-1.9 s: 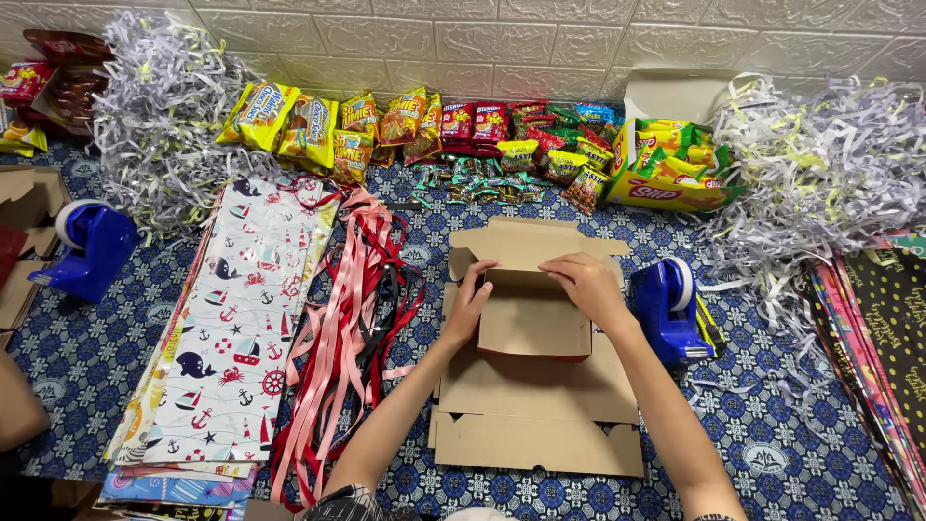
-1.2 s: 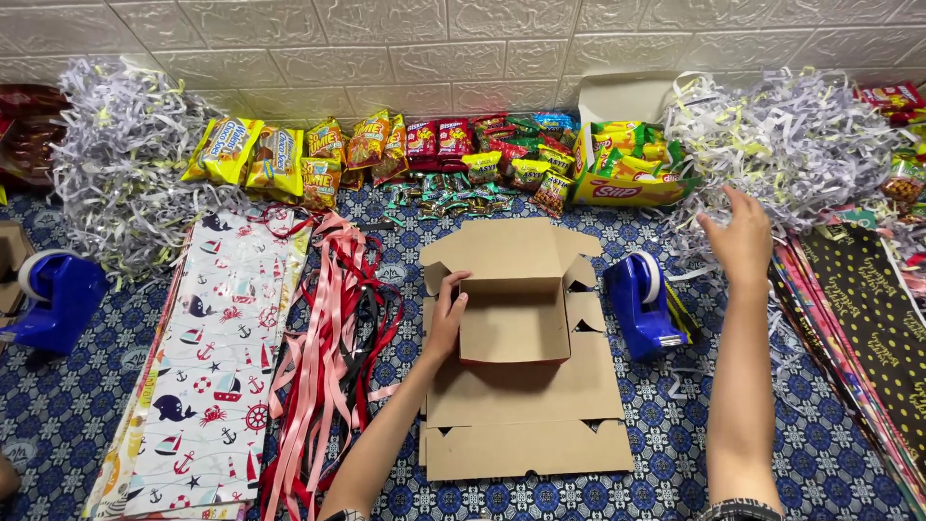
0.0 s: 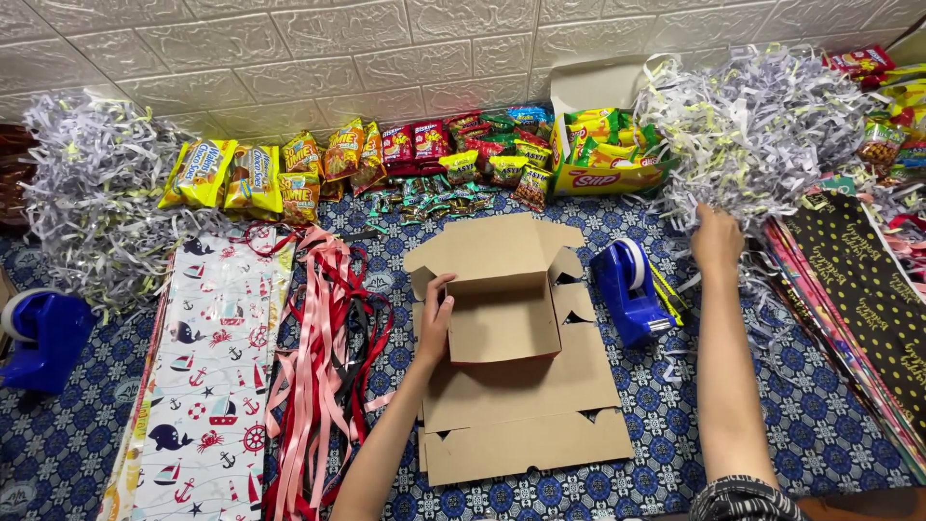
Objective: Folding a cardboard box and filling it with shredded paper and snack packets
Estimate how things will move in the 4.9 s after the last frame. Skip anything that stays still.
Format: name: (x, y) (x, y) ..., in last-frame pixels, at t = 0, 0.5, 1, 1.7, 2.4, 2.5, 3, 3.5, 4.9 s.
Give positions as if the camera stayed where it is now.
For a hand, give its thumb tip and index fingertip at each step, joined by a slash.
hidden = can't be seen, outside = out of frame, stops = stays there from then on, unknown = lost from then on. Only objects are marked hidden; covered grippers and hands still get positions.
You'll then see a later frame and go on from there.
handful of shredded paper: (715, 203) (705, 179) (478, 284) (462, 314) (446, 327) (448, 331) (482, 333) (478, 328) (515, 263)
left hand: (449, 296)/(453, 275) (454, 298)/(446, 280) (501, 332)/(443, 265) (429, 345)/(454, 291) (421, 305)/(440, 298) (432, 308)/(445, 298) (488, 319)/(496, 309) (501, 317)/(496, 309) (489, 330)/(508, 308)
right hand: (704, 232)/(697, 218) (696, 180)/(687, 156) (453, 305)/(434, 299) (495, 305)/(477, 253) (609, 221)/(595, 218) (647, 197)/(627, 192) (698, 177)/(779, 131) (697, 213)/(702, 212) (519, 273)/(525, 265)

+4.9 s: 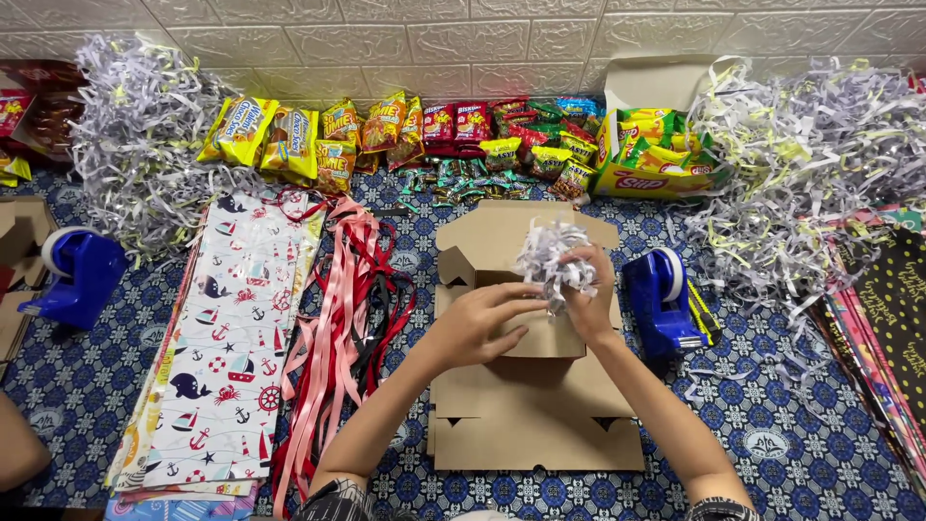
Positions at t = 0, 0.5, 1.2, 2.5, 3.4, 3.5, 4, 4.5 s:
handful of shredded paper: (554, 260) (518, 326) (530, 312) (532, 311) (524, 318) (521, 316) (523, 318) (537, 304)
left hand: (523, 326)/(546, 306) (510, 303)/(526, 292) (519, 318)/(517, 305) (517, 306)/(510, 304) (501, 264)/(501, 277) (498, 270)/(497, 281) (523, 298)/(519, 290) (499, 319)/(526, 273)
right hand: (557, 271)/(564, 263) (535, 352)/(522, 324) (554, 326)/(554, 281) (517, 339)/(512, 329) (535, 296)/(523, 284) (542, 339)/(520, 320) (537, 334)/(523, 318) (566, 277)/(565, 262)

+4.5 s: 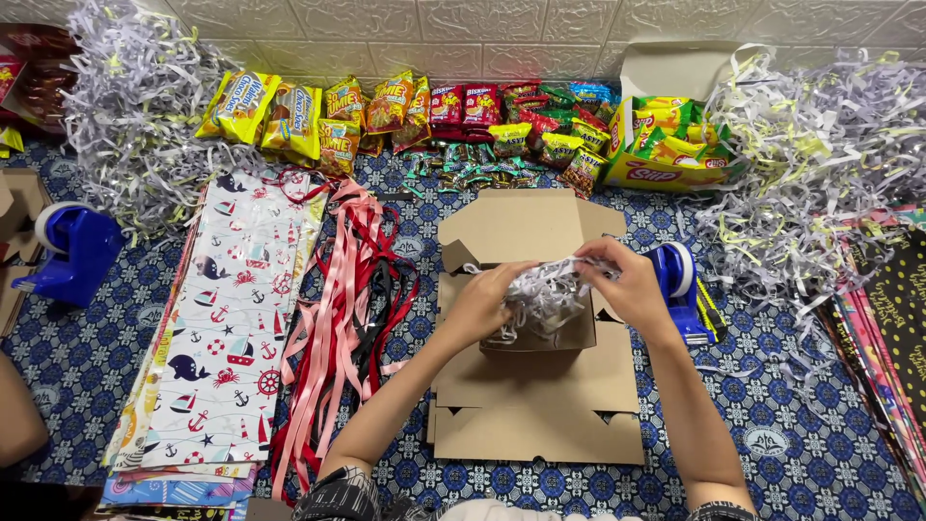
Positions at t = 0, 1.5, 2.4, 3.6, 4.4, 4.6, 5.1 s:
handful of shredded paper: (546, 295) (553, 299) (546, 314) (549, 312) (548, 312) (541, 314) (531, 318)
left hand: (505, 309)/(535, 264) (548, 320)/(536, 237) (524, 315)/(533, 309) (531, 318)/(538, 287) (525, 300)/(522, 281) (514, 298)/(507, 290) (494, 290)/(508, 287)

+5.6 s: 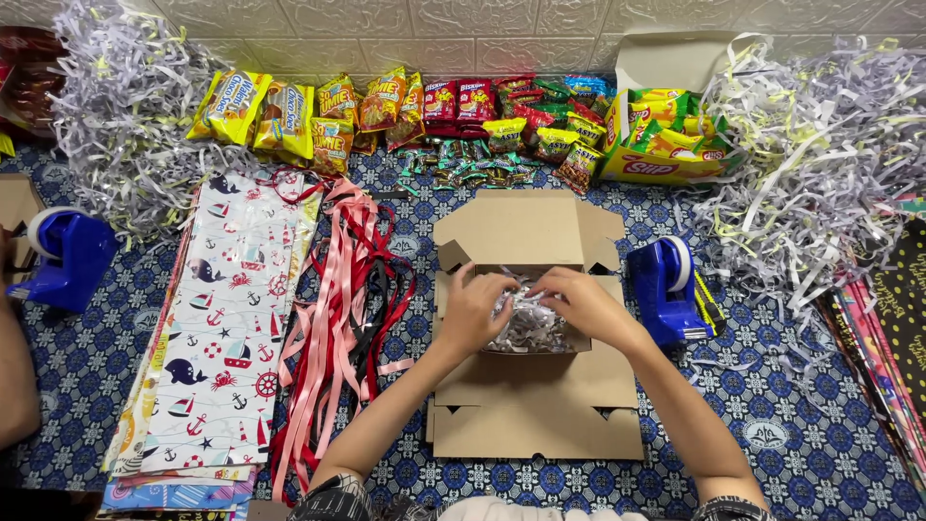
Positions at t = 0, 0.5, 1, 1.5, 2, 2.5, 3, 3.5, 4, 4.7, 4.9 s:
handful of shredded paper: hidden hidden (744, 247) (737, 204) (550, 279) (525, 307) (536, 302) (520, 305) (542, 312) (534, 319) (538, 320)
left hand: (511, 301)/(516, 288) (512, 314)/(510, 294) (518, 312)/(515, 293) (519, 308)/(523, 292) (565, 323)/(528, 230) (527, 292)/(522, 280) (531, 293)/(531, 282) (495, 277)/(493, 279) (520, 303)/(567, 285) (536, 305)/(534, 289) (528, 321)/(531, 302)
right hand: (541, 308)/(528, 301) (596, 295)/(590, 284) (727, 267)/(731, 244) (735, 217)/(736, 198) (563, 282)/(559, 266) (557, 310)/(554, 305) (564, 320)/(558, 274) (672, 275)/(660, 281) (805, 214)/(857, 192) (557, 305)/(553, 302) (559, 308)/(556, 304)

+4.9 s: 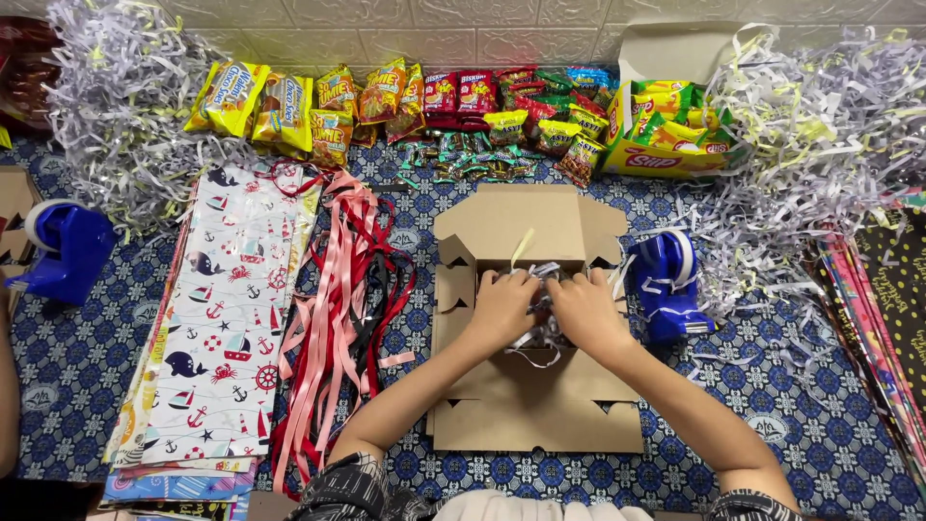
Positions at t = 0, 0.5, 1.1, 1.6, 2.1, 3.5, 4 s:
left hand: (528, 315)/(531, 295) (513, 326)/(519, 308) (494, 318)/(494, 312) (528, 311)/(517, 292) (500, 315)/(505, 293) (483, 315)/(497, 280) (470, 323)/(486, 282)
right hand: (559, 301)/(556, 297) (572, 303)/(556, 285) (555, 328)/(537, 317) (535, 291)/(527, 276) (559, 329)/(536, 307) (504, 344)/(512, 349) (480, 350)/(493, 349)

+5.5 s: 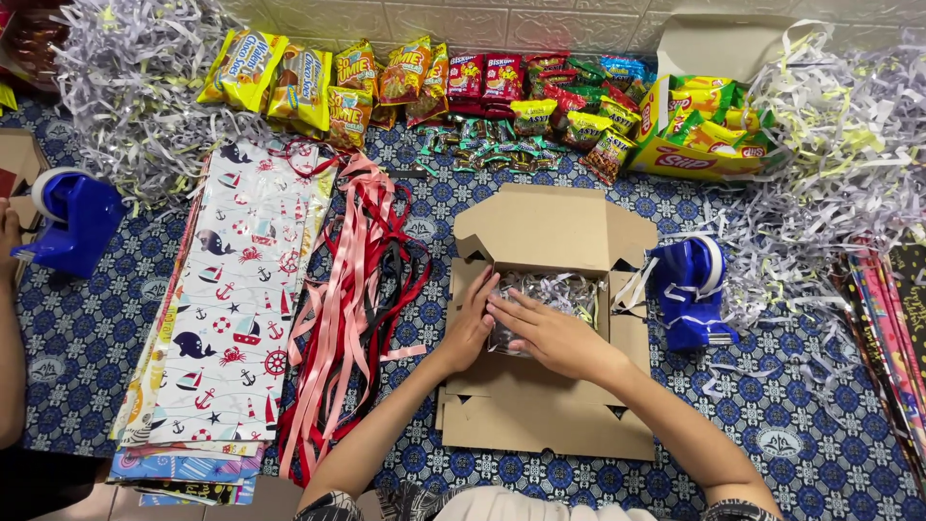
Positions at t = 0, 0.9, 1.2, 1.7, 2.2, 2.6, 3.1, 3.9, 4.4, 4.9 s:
handful of shredded paper: (548, 302) (546, 305) (546, 302) (537, 311) (536, 315) (539, 316) (540, 310) (532, 319) (545, 314) (545, 314)
left hand: (492, 317)/(500, 276) (491, 319)/(501, 277) (491, 318)/(500, 276) (492, 319)/(501, 277) (493, 319)/(501, 276) (492, 319)/(501, 276) (493, 318)/(501, 279) (490, 320)/(500, 278) (463, 217)/(471, 204) (416, 111)/(408, 49)
right hand: (507, 344)/(492, 308) (510, 342)/(511, 353) (505, 340)/(499, 343) (539, 323)/(532, 293) (528, 315)/(527, 309) (554, 325)/(555, 324) (556, 351)/(558, 351) (532, 316)/(531, 309) (555, 360)/(549, 346) (564, 358)/(558, 337)

